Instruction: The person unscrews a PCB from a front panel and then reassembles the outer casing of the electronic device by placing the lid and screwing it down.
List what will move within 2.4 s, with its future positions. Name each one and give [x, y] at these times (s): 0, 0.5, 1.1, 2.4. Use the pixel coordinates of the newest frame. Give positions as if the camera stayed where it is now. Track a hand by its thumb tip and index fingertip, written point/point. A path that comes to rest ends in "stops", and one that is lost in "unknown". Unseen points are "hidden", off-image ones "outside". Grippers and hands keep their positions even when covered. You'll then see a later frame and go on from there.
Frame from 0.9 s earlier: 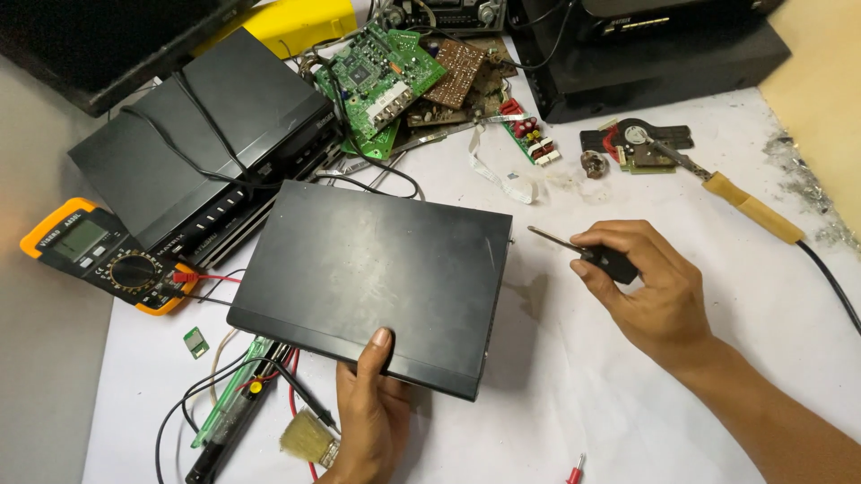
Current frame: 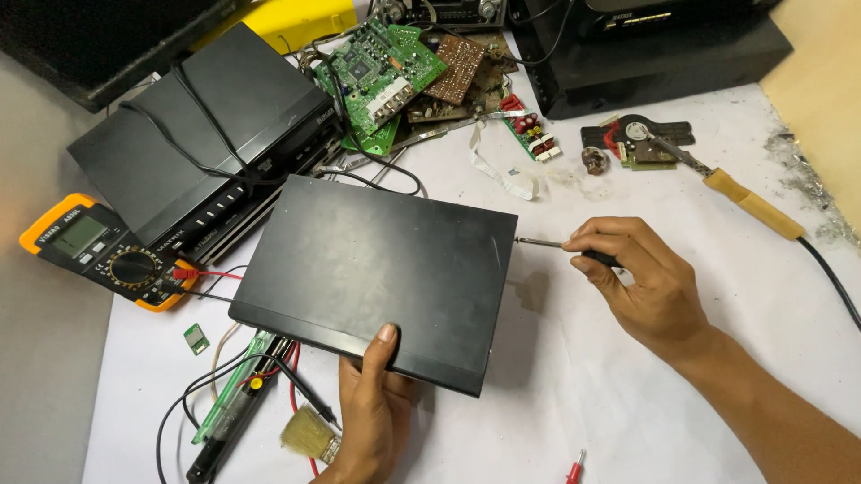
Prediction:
left hand: [392, 327]/[395, 326] [394, 327]/[401, 329] [392, 327]/[383, 353] [394, 327]/[390, 351]

